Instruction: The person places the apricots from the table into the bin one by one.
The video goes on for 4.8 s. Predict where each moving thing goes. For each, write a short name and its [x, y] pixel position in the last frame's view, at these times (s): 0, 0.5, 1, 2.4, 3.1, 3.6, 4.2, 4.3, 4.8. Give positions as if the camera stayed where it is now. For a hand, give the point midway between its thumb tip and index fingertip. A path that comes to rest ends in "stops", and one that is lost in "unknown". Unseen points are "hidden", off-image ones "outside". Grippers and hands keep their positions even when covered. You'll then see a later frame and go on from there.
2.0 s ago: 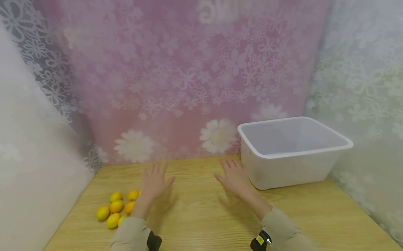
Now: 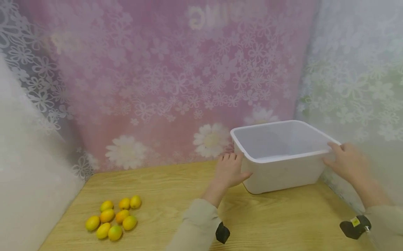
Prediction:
white plastic bin: [284, 155] [284, 156] [284, 156] [264, 163] [252, 164] [242, 166] [227, 168] [224, 169] [213, 172]
left hand: [251, 163] [256, 161] [258, 161] [234, 168] [218, 171] [208, 173] [191, 178] [188, 178] [174, 183]
right hand: [328, 151] [331, 150] [331, 151] [309, 159] [297, 162] [287, 165] [272, 168] [269, 168] [260, 173]

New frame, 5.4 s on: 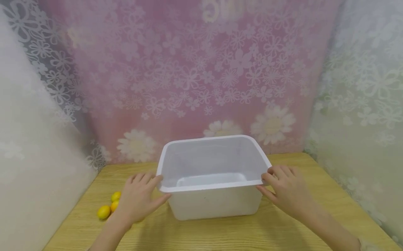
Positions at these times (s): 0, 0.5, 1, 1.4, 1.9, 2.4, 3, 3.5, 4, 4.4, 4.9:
white plastic bin: [215, 177] [212, 182] [210, 184] stops
left hand: [171, 186] [166, 192] [163, 193] [161, 194] [154, 187] [139, 192] [138, 217] [132, 221] [134, 222] [134, 222] [132, 219]
right hand: [266, 184] [263, 191] [263, 195] [262, 197] [253, 186] [253, 195] [255, 202] stops

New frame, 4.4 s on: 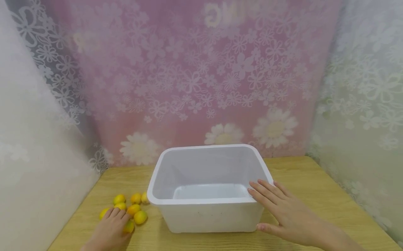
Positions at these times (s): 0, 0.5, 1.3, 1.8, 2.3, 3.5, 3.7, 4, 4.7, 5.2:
greenish-yellow apricot: [128, 227] [128, 222] [126, 195] [132, 173] [154, 167] [177, 194] stops
left hand: [137, 224] [135, 221] [132, 195] [137, 174] [159, 167] [150, 172] [146, 181] [145, 197] [147, 215] [148, 217]

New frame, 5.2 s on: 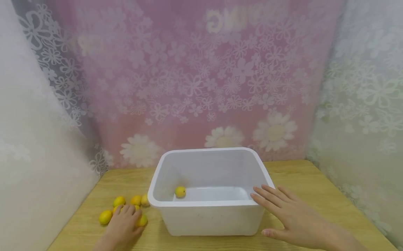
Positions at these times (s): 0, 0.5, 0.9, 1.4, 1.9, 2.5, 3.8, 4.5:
yellow apricot: [141, 220] [139, 207] [137, 188] [143, 167] [158, 157] [167, 154] [197, 197] [197, 197]
left hand: [147, 219] [144, 208] [144, 189] [149, 168] [164, 160] [172, 155] [145, 184] [140, 208]

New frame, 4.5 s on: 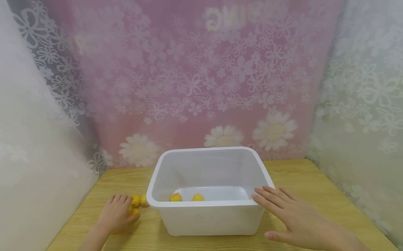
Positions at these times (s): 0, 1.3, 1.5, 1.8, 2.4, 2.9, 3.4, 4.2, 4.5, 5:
orange-yellow apricot: [133, 213] [133, 210] [133, 206] [132, 199] [133, 179] [140, 165] [149, 156] [166, 153] [171, 152] [188, 190]
left hand: [139, 208] [138, 211] [137, 208] [137, 200] [138, 180] [145, 167] [154, 157] [171, 154] [175, 155] [165, 153]

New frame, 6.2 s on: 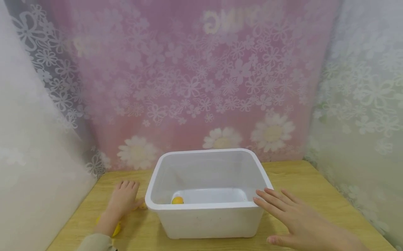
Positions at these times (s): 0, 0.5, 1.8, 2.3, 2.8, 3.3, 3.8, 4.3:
yellow apricot: [143, 204] [142, 203] [140, 191] [140, 178] [140, 165] [148, 156] [159, 156] [166, 158]
left hand: [146, 191] [148, 200] [146, 195] [145, 179] [144, 166] [153, 158] [164, 157] [171, 159]

